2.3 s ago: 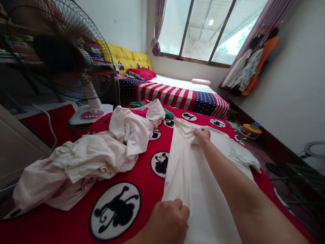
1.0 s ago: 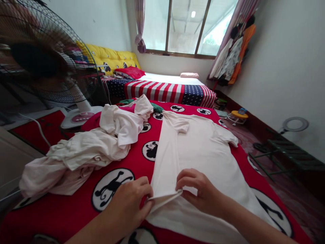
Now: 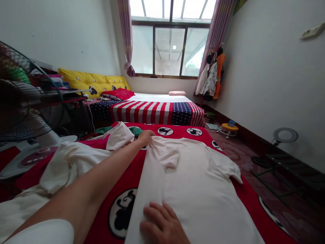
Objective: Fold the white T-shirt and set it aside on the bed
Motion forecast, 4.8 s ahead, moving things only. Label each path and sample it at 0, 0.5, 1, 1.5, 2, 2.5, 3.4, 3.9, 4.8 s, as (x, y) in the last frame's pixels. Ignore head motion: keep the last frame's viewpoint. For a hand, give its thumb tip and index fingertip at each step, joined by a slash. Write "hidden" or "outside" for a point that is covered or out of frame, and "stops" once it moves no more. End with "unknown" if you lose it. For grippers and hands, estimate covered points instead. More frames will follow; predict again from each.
white T-shirt with pink print: (190, 188) (190, 188) (191, 186) (184, 184) (182, 185) (182, 187) (188, 210) (186, 219) (182, 204)
left hand: (154, 137)/(155, 137) (157, 138)/(160, 136) (159, 148)/(158, 141) (163, 147)/(162, 142) (163, 147)/(159, 141) (164, 147)/(159, 141) (168, 189)/(165, 171) (169, 204)/(172, 192) outside
right hand: (144, 236)/(141, 225) (144, 236)/(142, 227) (158, 221)/(155, 204) (172, 148)/(177, 151) (182, 150)/(183, 147) (165, 164)/(168, 153) (191, 192)/(191, 178) outside (237, 184)/(238, 185)

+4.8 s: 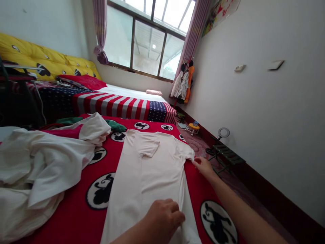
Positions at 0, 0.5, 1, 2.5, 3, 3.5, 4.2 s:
white T-shirt with pink print: (155, 180) (154, 177) (146, 178) (149, 168) stops
left hand: (179, 223)/(182, 224) (181, 227)/(177, 222) (183, 232)/(177, 231) (148, 141)/(148, 135) (142, 142)/(148, 136) (145, 141)/(144, 136) (143, 141)/(142, 135)
right hand: (192, 161)/(193, 162) (185, 142)/(186, 142) (153, 138)/(155, 140) (163, 199)/(160, 202) (169, 135)/(169, 133) (162, 135)/(162, 134) (152, 139)/(155, 133)

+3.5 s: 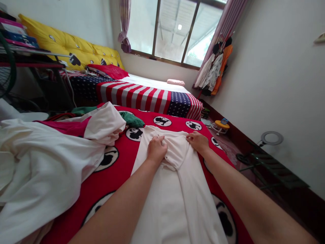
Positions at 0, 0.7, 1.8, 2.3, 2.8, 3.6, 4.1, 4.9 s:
white T-shirt with pink print: (170, 184) (171, 186) outside outside outside outside outside (166, 205)
left hand: (165, 144)/(164, 136) (163, 144)/(163, 135) outside unknown
right hand: (189, 136)/(188, 136) (175, 141)/(179, 134) outside unknown

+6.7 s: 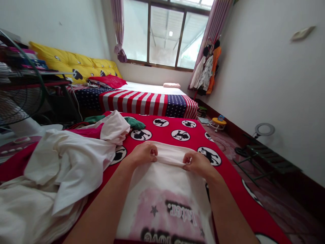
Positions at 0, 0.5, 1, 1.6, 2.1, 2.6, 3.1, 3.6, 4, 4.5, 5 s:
left hand: (155, 159)/(156, 156) (152, 157)/(153, 156) (151, 144)/(154, 144) (146, 148)/(146, 147) (147, 150)/(148, 149) (145, 139)/(146, 139) (143, 143)/(144, 142) stops
right hand: (185, 167)/(185, 165) (187, 166)/(185, 163) (190, 150)/(189, 150) (191, 156)/(188, 154) (190, 156)/(187, 155) (191, 151)/(189, 150) (197, 156)/(192, 155) (190, 160)/(190, 159) (195, 165)/(190, 162) (196, 154)/(198, 154) (195, 152)/(195, 149)

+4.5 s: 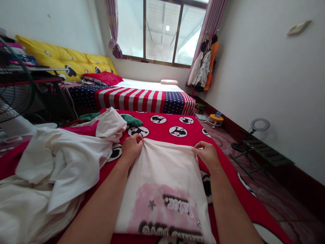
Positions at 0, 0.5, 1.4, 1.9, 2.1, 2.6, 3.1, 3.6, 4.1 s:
white T-shirt with pink print: (165, 184) (165, 184) (166, 184) (166, 184) (166, 184) (166, 184) (167, 186) (167, 183) (166, 224)
left hand: (141, 141)/(142, 140) (141, 141)/(142, 140) (160, 155)/(160, 144) (163, 161)/(161, 147) (164, 188)/(165, 167) (158, 211)/(159, 179) (132, 191)/(132, 171) (126, 221)/(134, 199) outside
right hand: (193, 149)/(195, 150) (192, 147)/(192, 145) (173, 153)/(177, 144) (170, 156)/(174, 143) (168, 179)/(170, 160) (169, 201)/(170, 175) (162, 235)/(153, 212) (193, 223)/(173, 206) outside

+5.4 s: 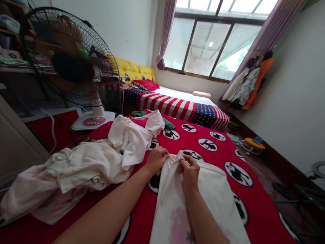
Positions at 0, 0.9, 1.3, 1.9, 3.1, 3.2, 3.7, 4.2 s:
white T-shirt with pink print: (196, 202) (196, 213) (197, 210) stops
left hand: (168, 156)/(168, 156) (174, 163)/(177, 155) (173, 165)/(175, 157) unknown
right hand: (180, 159)/(181, 157) (176, 162)/(177, 150) (229, 171)/(225, 168) (220, 177)/(221, 178) (224, 176)/(228, 176) (227, 171)/(230, 173) (201, 189)/(198, 174) (237, 243)/(230, 223)

